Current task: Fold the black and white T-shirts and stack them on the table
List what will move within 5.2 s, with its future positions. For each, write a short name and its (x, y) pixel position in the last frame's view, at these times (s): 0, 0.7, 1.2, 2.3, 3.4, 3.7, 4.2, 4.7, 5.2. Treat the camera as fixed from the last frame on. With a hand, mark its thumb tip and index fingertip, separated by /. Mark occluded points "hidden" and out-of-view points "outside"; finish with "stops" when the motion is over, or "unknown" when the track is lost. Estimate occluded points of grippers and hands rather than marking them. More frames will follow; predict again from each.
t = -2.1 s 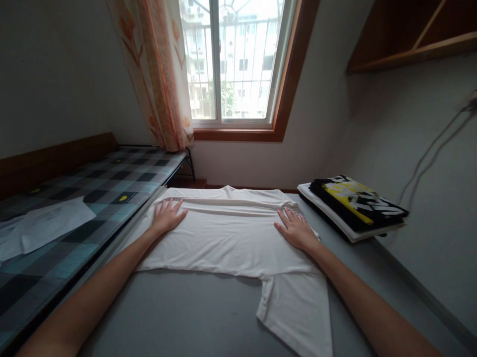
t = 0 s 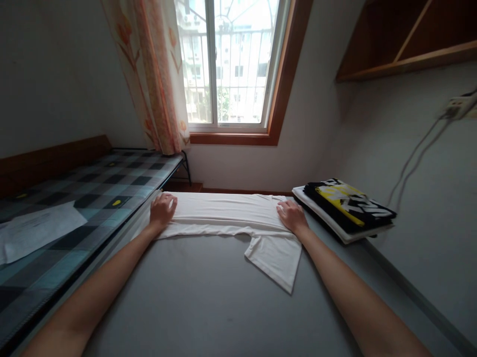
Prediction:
white T-shirt: (227, 215) (225, 212) (227, 202) (227, 211) stops
left hand: (176, 200)/(176, 200) (181, 216)/(177, 205) (189, 202)/(185, 193) (177, 218)/(174, 209) (156, 216)/(150, 215) (153, 215)/(150, 215) (143, 211)/(141, 205) (160, 215)/(161, 212) (176, 224)/(175, 221)
right hand: (277, 208)/(277, 206) (266, 221)/(269, 210) (263, 204)/(267, 197) (272, 227)/(276, 215) (274, 232)/(273, 221) (274, 232)/(273, 221) (275, 232)/(274, 222) (302, 226)/(294, 225) (301, 227)/(296, 227)

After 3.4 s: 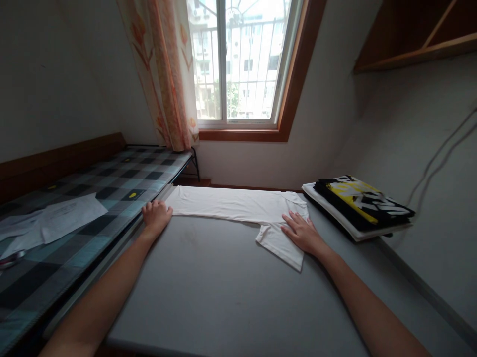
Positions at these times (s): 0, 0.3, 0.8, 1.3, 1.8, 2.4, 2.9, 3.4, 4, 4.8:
left hand: (170, 207)/(164, 207) (167, 206)/(164, 207) (158, 202)/(156, 197) (173, 207)/(173, 204) (188, 215)/(186, 213) (186, 211)/(184, 213) (187, 213)/(185, 214) (180, 213)/(183, 210) (170, 210)/(173, 209) (164, 208)/(165, 210)
right hand: (283, 227)/(282, 216) (283, 227)/(282, 216) (284, 228)/(282, 217) (311, 222)/(303, 221) (310, 223)/(305, 224) (313, 224)/(308, 225) (309, 226)/(303, 224) (307, 225)/(301, 225) (306, 224)/(300, 222) (305, 228)/(303, 229)

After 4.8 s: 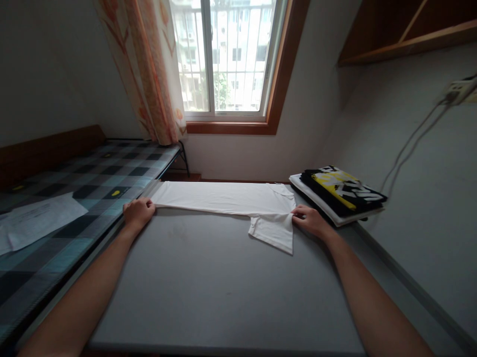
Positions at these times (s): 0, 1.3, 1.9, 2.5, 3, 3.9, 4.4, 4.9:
left hand: (150, 204)/(151, 207) (169, 205)/(170, 206) (170, 205)/(171, 205) (245, 201)/(246, 197) (259, 199)/(262, 197) (250, 198)/(255, 197) (250, 197)/(253, 195) (255, 214)/(260, 213)
right hand: (292, 217)/(290, 218) (285, 239)/(279, 238) (276, 198)/(275, 194) (278, 210)/(277, 208) (278, 210)/(276, 208) (288, 207)/(283, 202) (290, 207)/(286, 203) (291, 207)/(284, 207)

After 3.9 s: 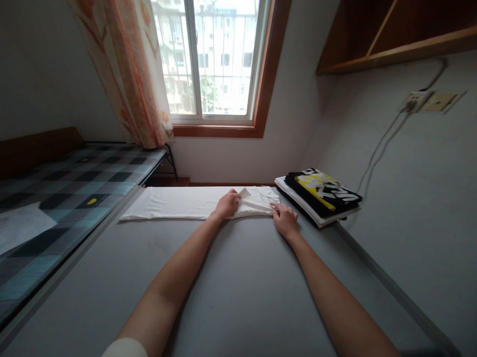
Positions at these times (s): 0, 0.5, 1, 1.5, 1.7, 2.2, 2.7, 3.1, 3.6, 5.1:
left hand: (237, 202)/(242, 200) (237, 201)/(240, 199) (242, 218)/(247, 216) (242, 220)/(247, 218) (245, 216)/(248, 217) (252, 210)/(255, 209) (237, 203)/(236, 201) (238, 203)/(243, 205) (236, 202)/(241, 199) (226, 220)/(231, 210)
right hand: (274, 210)/(269, 205) (276, 209)/(272, 206) (277, 209)/(270, 210) (280, 207)/(273, 207) (280, 210)/(273, 211) (265, 215)/(260, 214) (273, 211)/(272, 210) stops

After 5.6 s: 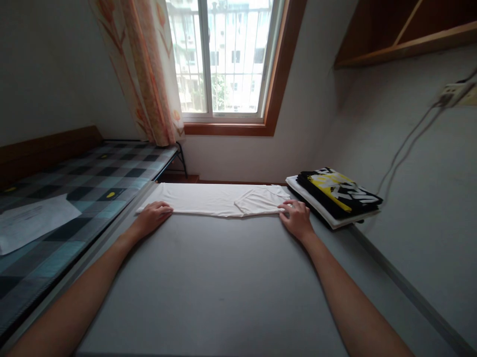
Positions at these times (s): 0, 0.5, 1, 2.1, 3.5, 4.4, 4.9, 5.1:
left hand: (172, 214)/(174, 213) (169, 209)/(170, 210) (153, 210)/(156, 206) (152, 207)/(151, 203) (146, 210)/(142, 207) (154, 209)/(153, 201) (179, 220)/(180, 222) (179, 218)/(179, 221)
right hand: (282, 211)/(278, 208) (270, 212)/(269, 212) (266, 216)/(261, 215) (255, 224)/(249, 219) (252, 224)/(253, 225) (253, 222)/(252, 223) (286, 211)/(286, 212) (288, 211)/(290, 215)

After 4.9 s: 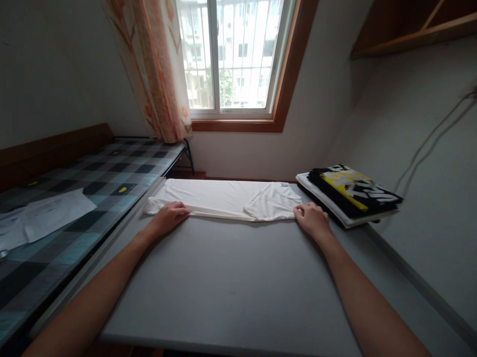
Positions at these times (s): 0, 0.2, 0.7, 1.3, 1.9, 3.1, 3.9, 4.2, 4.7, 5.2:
left hand: (189, 215)/(190, 217) (189, 213)/(189, 217) (187, 214)/(184, 219) (165, 204)/(163, 199) (165, 205)/(163, 197) (177, 214)/(180, 216) (143, 190)/(143, 190) (134, 193)/(135, 195) (136, 195)/(137, 200) (156, 189)/(155, 193)
right hand: (296, 209)/(296, 210) (298, 208)/(300, 213) (299, 207)/(299, 211) (294, 211)/(299, 218) (295, 209)/(301, 217) (300, 218)/(296, 217) (308, 205)/(305, 205) (309, 207)/(307, 207) (309, 223)/(305, 225) (298, 202)/(295, 202)

